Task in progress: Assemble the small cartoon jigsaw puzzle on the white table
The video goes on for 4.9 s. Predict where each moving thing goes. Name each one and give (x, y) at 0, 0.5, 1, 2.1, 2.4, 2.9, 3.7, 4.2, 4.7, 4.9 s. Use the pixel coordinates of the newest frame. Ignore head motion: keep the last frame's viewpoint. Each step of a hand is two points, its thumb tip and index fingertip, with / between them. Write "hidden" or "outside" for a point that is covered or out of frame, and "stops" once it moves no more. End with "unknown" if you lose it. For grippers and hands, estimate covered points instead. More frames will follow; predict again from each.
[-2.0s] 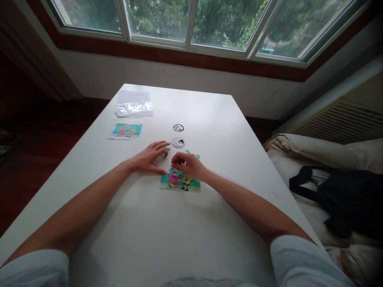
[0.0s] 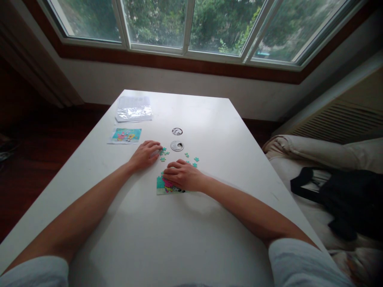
left hand: (158, 154)/(163, 149) (157, 152)/(159, 150) (160, 157)/(163, 155) (166, 165)/(171, 162) (167, 167)/(172, 165) (169, 170)/(172, 171) (168, 171)/(172, 171) (169, 177)/(173, 173) stops
right hand: (168, 182)/(164, 178) (169, 181)/(167, 179) (182, 157)/(180, 159) (177, 162)/(176, 161) (179, 160)/(175, 158) (179, 162)/(177, 161) (183, 161)/(183, 158) (184, 158)/(185, 157) (181, 164)/(178, 163) (181, 165)/(177, 164)

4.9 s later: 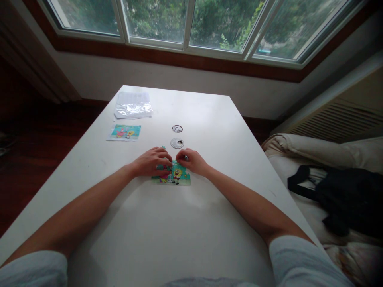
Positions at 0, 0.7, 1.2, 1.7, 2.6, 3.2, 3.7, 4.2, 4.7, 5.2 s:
small teal puzzle piece: (177, 161) (180, 160) (186, 157) (180, 160) stops
left hand: (169, 172)/(172, 168) (169, 172)/(172, 168) (169, 172)/(172, 166) (166, 169)/(172, 165) (167, 167)/(171, 158) (156, 151)/(160, 152) (166, 165)/(169, 166) (171, 175)/(177, 172) (169, 173)/(176, 171) (169, 172)/(176, 171)
right hand: (181, 162)/(177, 161) (181, 159)/(179, 159) (191, 148)/(189, 149) (183, 161)/(179, 160) stops

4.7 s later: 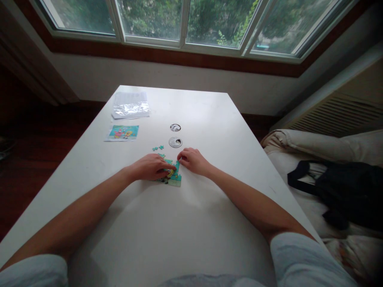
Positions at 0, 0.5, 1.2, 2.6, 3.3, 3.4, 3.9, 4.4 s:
left hand: (167, 173)/(175, 171) (168, 171)/(175, 170) (167, 172)/(175, 170) (168, 172)/(175, 171) (168, 173)/(175, 172) (169, 174)/(175, 172) (163, 161)/(168, 161) (164, 166)/(167, 162)
right hand: (180, 160)/(178, 161) (180, 161)/(179, 160) (180, 161)/(176, 160) (176, 162)/(176, 162) (184, 153)/(184, 152) (187, 153)/(185, 152) (181, 162)/(178, 160) (183, 161)/(181, 160)

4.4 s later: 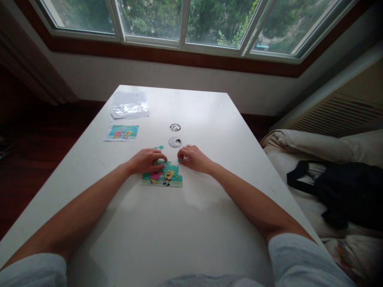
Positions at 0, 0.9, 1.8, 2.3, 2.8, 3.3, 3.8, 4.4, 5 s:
left hand: (163, 166)/(166, 162) (166, 169)/(166, 162) (165, 169)/(165, 163) (164, 167)/(168, 161) (166, 170)/(172, 163) (165, 169)/(170, 162) (162, 167)/(169, 162) (164, 167)/(170, 164) (157, 152)/(159, 152)
right hand: (182, 161)/(180, 160) (177, 162)/(175, 162) (185, 150)/(183, 150) (192, 147)/(190, 147) (196, 155)/(195, 154) (190, 153)/(189, 153) (191, 152)/(190, 152) (188, 149)/(187, 148) (180, 159)/(183, 158)

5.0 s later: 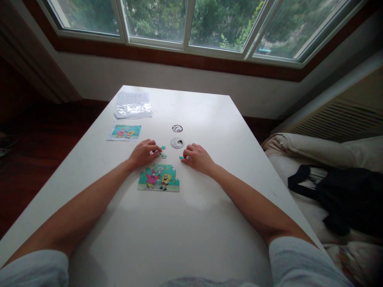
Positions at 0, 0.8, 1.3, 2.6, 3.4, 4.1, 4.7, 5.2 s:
small teal puzzle piece: (163, 147) (163, 147) (163, 147) (172, 154) (173, 158) (178, 158) (174, 167) (175, 168)
left hand: (160, 152)/(162, 153) (162, 154)/(164, 155) (154, 149)/(159, 151) (163, 156)/(170, 155) (168, 165)/(167, 164) (168, 167)/(164, 165) (166, 170)/(160, 161) (166, 169)/(161, 162)
right hand: (182, 160)/(185, 159) (182, 162)/(180, 159) (182, 160)/(180, 157) (178, 163)/(174, 158) (177, 158)/(175, 157) (177, 160)/(177, 158) (177, 166)/(177, 167) (176, 168)/(176, 168)

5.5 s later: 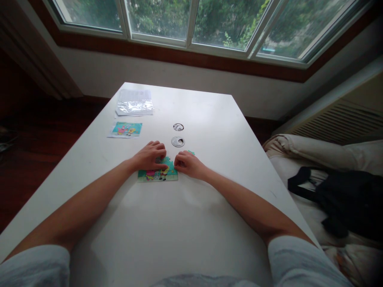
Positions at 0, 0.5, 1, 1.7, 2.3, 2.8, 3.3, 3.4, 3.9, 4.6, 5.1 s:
small teal puzzle piece: (175, 167) (180, 155) stops
left hand: (167, 167)/(161, 160) (167, 168)/(162, 161) (167, 169)/(162, 162) (167, 160)/(164, 160) (160, 148)/(159, 149) (159, 147)/(159, 148) (158, 146)/(158, 148) (158, 146)/(159, 148) (159, 148)/(160, 148) (164, 159)/(165, 158) (164, 159)/(165, 159)
right hand: (176, 167)/(177, 167) (182, 156)/(180, 157) (192, 148)/(189, 149) (196, 150)/(193, 150) (194, 152)/(195, 152) (195, 152)/(195, 152) (195, 152)/(195, 152) (194, 152)/(195, 152) (195, 152)/(195, 152) (190, 155)/(190, 156) (188, 157)/(188, 158)

